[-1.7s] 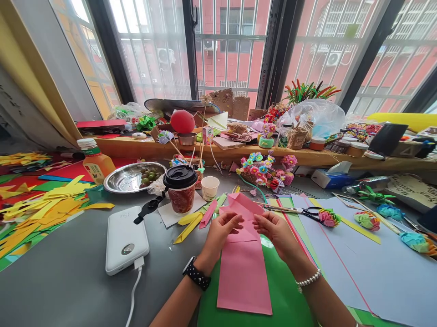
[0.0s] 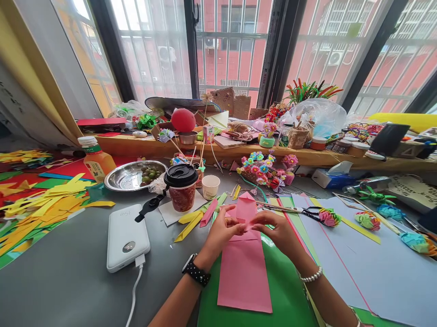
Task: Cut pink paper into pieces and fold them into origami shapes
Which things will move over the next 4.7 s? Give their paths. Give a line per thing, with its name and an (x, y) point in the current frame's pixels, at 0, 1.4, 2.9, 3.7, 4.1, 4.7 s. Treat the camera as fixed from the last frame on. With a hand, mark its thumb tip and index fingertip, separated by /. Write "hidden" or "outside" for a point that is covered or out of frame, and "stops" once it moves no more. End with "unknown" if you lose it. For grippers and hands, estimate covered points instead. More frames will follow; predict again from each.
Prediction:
small pink paper square: (244, 214) (242, 213) (239, 216) (235, 212) (234, 210) (233, 214)
left hand: (248, 224)/(237, 207) (251, 229)/(241, 213) (248, 224)/(239, 215) (243, 219)/(236, 213) stops
right hand: (253, 226)/(251, 225) (251, 220)/(248, 227) (250, 219)/(251, 231) (246, 222)/(248, 235) (249, 218)/(250, 230) (246, 223)/(248, 234)

